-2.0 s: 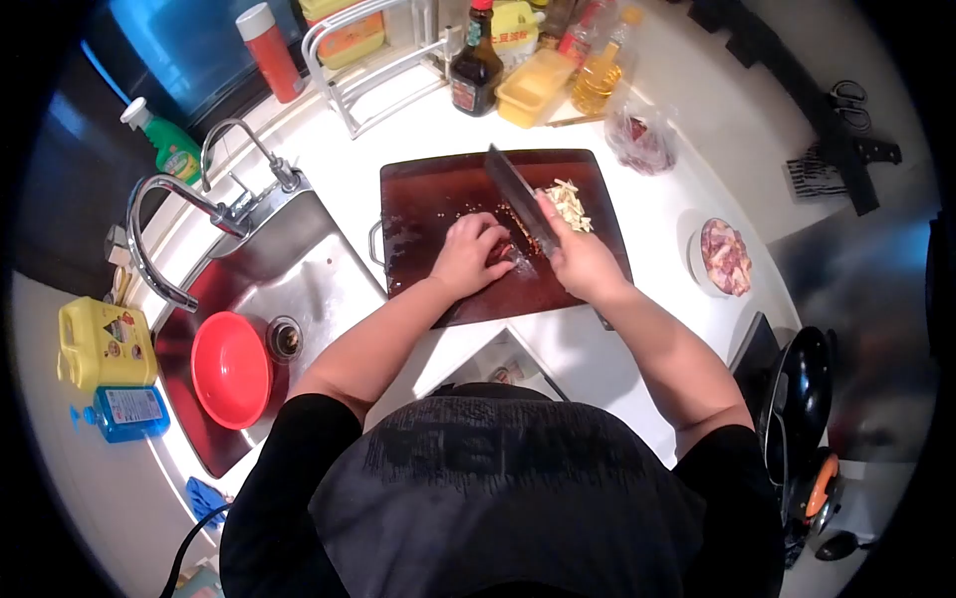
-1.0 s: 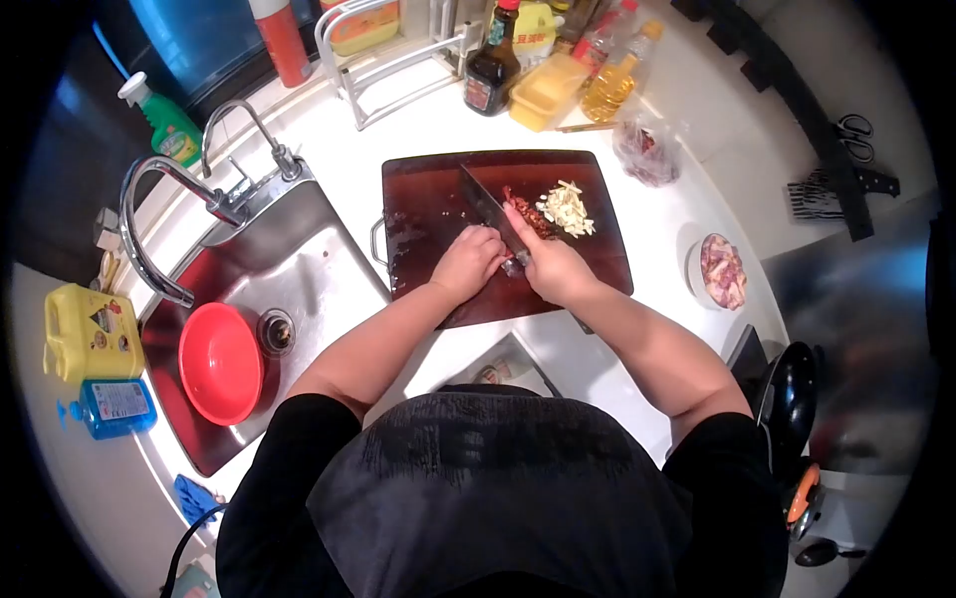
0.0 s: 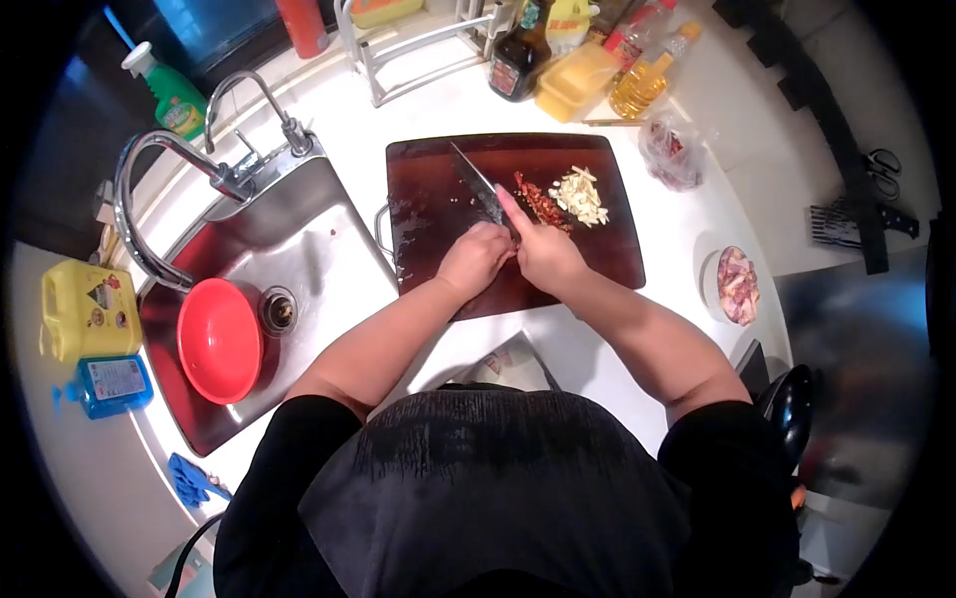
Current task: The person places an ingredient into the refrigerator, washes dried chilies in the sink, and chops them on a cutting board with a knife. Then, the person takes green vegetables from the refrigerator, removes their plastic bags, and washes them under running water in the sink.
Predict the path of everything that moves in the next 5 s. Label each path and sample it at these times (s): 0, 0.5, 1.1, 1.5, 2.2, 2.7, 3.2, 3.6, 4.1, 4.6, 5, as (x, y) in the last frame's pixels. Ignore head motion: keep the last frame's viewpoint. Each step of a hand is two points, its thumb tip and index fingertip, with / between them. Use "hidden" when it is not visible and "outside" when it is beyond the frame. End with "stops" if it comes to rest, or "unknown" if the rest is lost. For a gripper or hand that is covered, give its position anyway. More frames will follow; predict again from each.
steel cleaver: (481, 188) (522, 241) (501, 226) (484, 187) (483, 190) (491, 224) (500, 173) (493, 216) (472, 192) (463, 184) (472, 228)
bunch of dried red chilies: (511, 250) (507, 252) (503, 262) (503, 252) (493, 260) (463, 259) (497, 242) (493, 245) (488, 242) (486, 246) (474, 246)
left hand: (508, 254)/(508, 249) (504, 256)/(504, 251) (499, 256)/(498, 249) (493, 260)/(494, 254) (483, 265)/(481, 258) (459, 264)/(457, 256) (490, 242)/(488, 232) (490, 245)/(489, 239) (483, 243)/(480, 236) (481, 250)/(478, 239) (466, 249)/(469, 244)
right hand: (531, 253)/(514, 192) (563, 289)/(536, 227) (551, 275)/(526, 214) (523, 242)/(505, 180) (515, 243)/(508, 178) (529, 272)/(515, 209) (541, 229)/(523, 167) (544, 263)/(516, 209) (518, 241)/(496, 177) (502, 235)/(487, 174) (520, 269)/(489, 213)

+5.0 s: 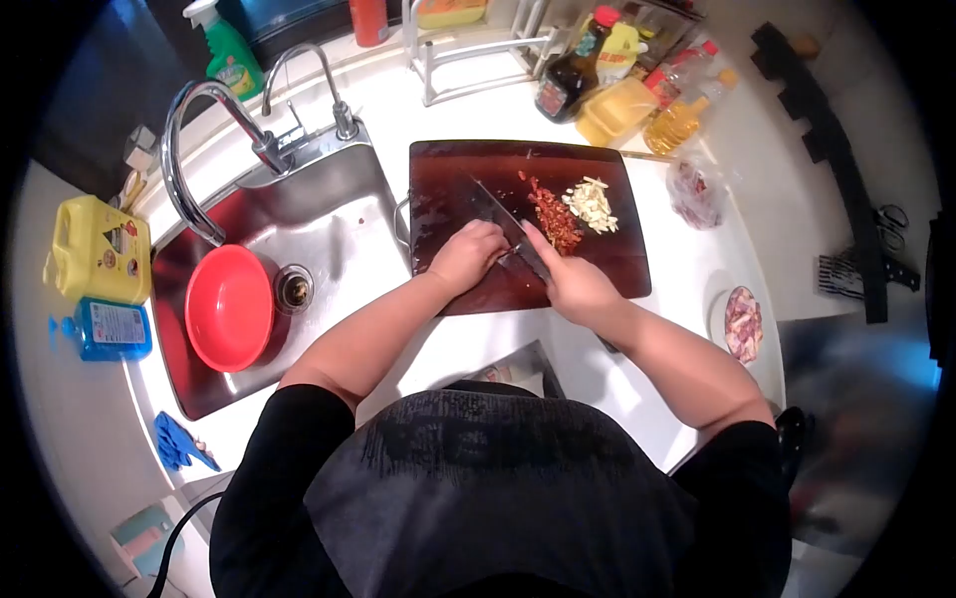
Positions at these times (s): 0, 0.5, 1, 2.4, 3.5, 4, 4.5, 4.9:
steel cleaver: (511, 233) (492, 206) (492, 191) (466, 208) (483, 218) (501, 289) (590, 283) (630, 284)
bunch of dried red chilies: (508, 251) (503, 256) (503, 250) (483, 253) (613, 280) stops
left hand: (500, 254)/(503, 249) (497, 255)/(499, 249) (492, 261)/(494, 255) (474, 261)/(477, 256) (421, 245)/(390, 228) (434, 259)/(420, 228) (430, 263)/(421, 224) (467, 266)/(478, 227)
right hand: (550, 278)/(529, 221) (534, 256)/(515, 196) (519, 241)/(512, 182) (508, 252)/(490, 191) (504, 260)/(515, 210) (539, 331)/(539, 276) (596, 330)/(610, 282) (619, 321)/(642, 289)

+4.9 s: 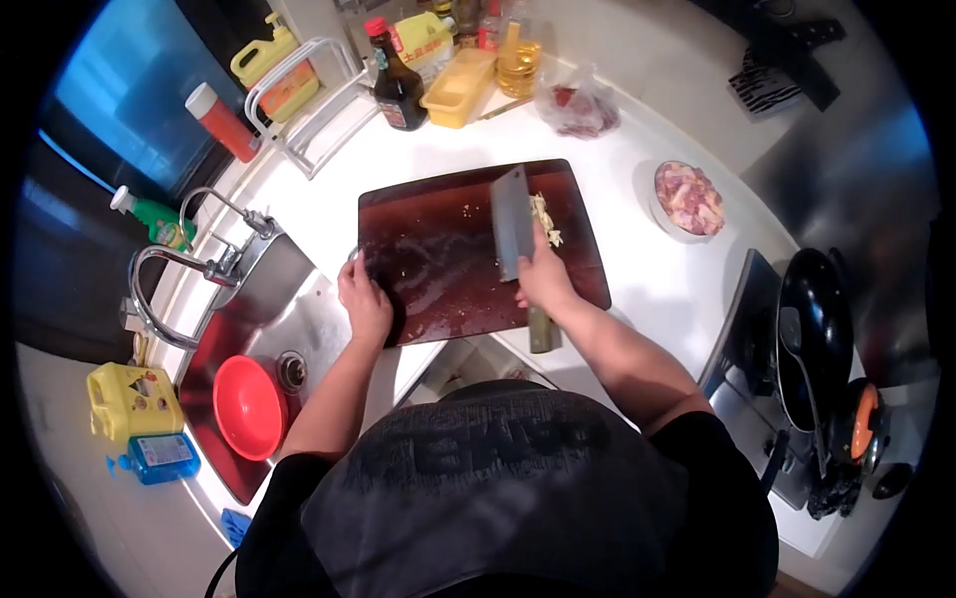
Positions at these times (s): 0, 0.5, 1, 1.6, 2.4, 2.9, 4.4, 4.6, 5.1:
steel cleaver: (512, 224) (504, 248) (434, 306) (476, 261) (504, 272) (550, 251) (449, 224) (472, 244) (441, 269)
left hand: (370, 286)/(358, 252) (431, 163)/(434, 128) (472, 138)/(482, 111) (460, 176)/(474, 157) (538, 245)/(557, 239) (483, 224)/(479, 216) (463, 280)/(470, 275) (460, 280)/(468, 275) (397, 244)/(396, 239)
right hand: (519, 263)/(532, 222) (565, 266)/(533, 232) (503, 312)/(471, 279) (549, 291)/(513, 262) (563, 278)/(554, 262) (601, 297)/(594, 275) (488, 262)/(462, 210) (508, 273)/(472, 222) (480, 301)/(450, 245)

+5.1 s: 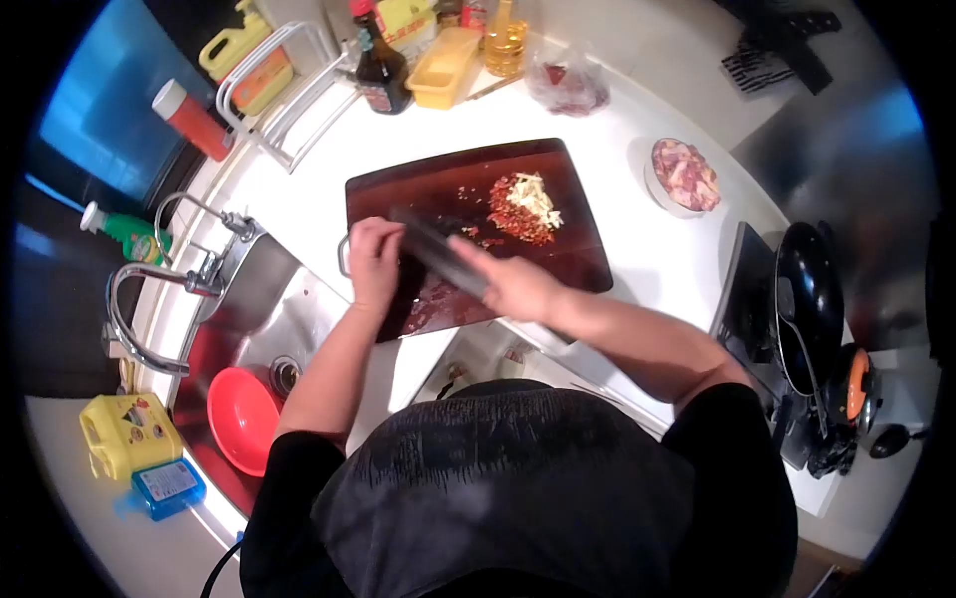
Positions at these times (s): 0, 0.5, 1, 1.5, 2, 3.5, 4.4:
steel cleaver: (442, 257) (504, 217) (479, 242) stops
whole dried red chili: hidden hidden hidden hidden hidden (311, 256) (251, 363)
left hand: (400, 234)/(399, 230) (435, 171)/(435, 165) (341, 212)/(344, 195) (552, 56)/(535, 55) (576, 54)/(573, 49) (282, 277)/(291, 271) (243, 352)/(242, 348)
right hand: (494, 290)/(460, 233) (555, 259)/(523, 208) (550, 268)/(539, 242) (622, 259)/(610, 236) (606, 249)/(590, 226) (503, 295)/(489, 269) (508, 275)/(497, 257)

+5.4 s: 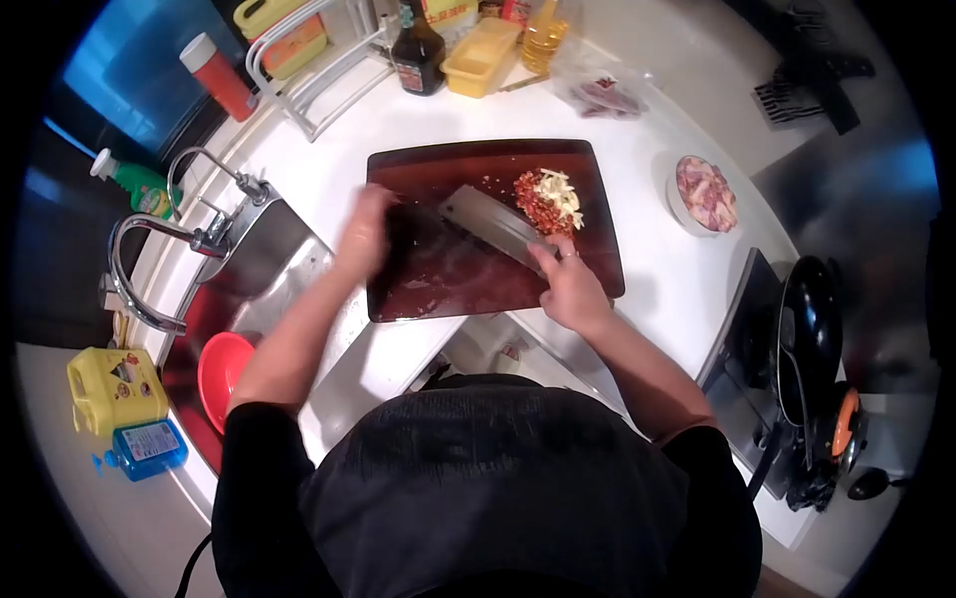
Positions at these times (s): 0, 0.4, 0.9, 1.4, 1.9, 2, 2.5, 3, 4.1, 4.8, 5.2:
steel cleaver: (496, 226) (516, 213) (487, 228) (458, 215) (442, 201) (460, 196) (472, 196) (538, 200) (534, 221) (522, 243) (517, 245)
clear plastic bag of dried chilies: (600, 91) (600, 91) (600, 91) (600, 91) (600, 91) (600, 91) (600, 91) (600, 91) (600, 91) (600, 91) (602, 52)
whole dried red chili: (400, 209) (488, 245) (498, 260) (491, 250) (484, 256) (488, 257) hidden hidden hidden hidden hidden
left hand: (373, 224)/(381, 201) (496, 260)/(495, 239) (492, 258)/(494, 252) (482, 265)/(491, 256) (477, 269)/(486, 262) (476, 271)/(485, 264) (437, 257)/(443, 249) (340, 267)/(340, 260) (377, 233)/(382, 225) (586, 39)/(566, 37) outside
right hand: (553, 289)/(539, 246) (555, 272)/(548, 227) (539, 277)/(510, 226) (522, 270)/(486, 218) (507, 259)/(474, 206) (506, 251)/(482, 191) (500, 257)/(490, 195) (555, 250)/(565, 196) (582, 269)/(573, 214) (612, 243)/(600, 217) (690, 68)/(721, 46)

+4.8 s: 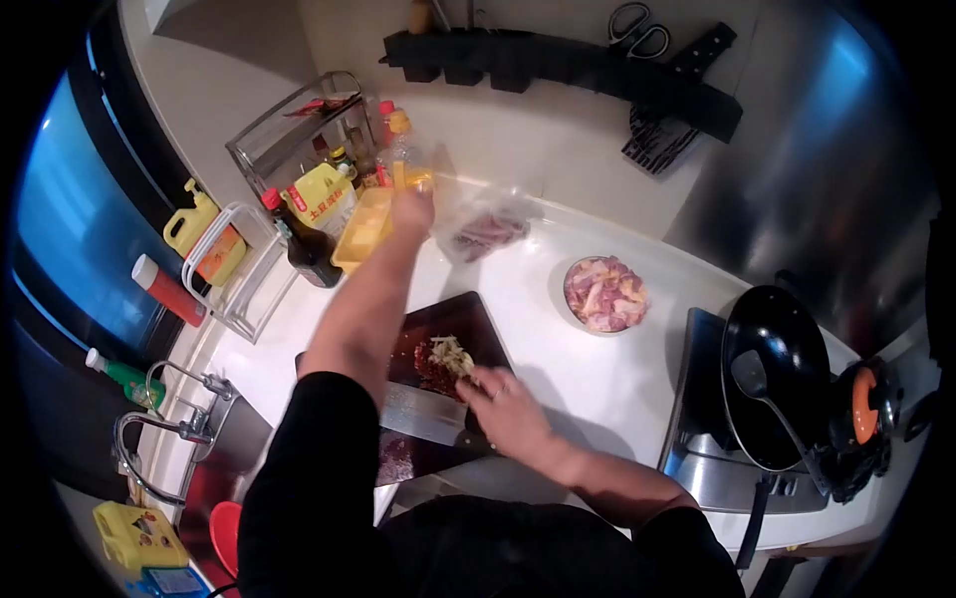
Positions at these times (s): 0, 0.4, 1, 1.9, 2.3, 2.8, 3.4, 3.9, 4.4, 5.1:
clear plastic bag of dried chilies: (487, 229) (397, 244) outside hidden hidden hidden outside outside outside hidden
left hand: (435, 192)/(421, 196) (335, 193)/(354, 184) outside unknown
right hand: (481, 408)/(463, 388) (473, 222)/(501, 170) outside unknown

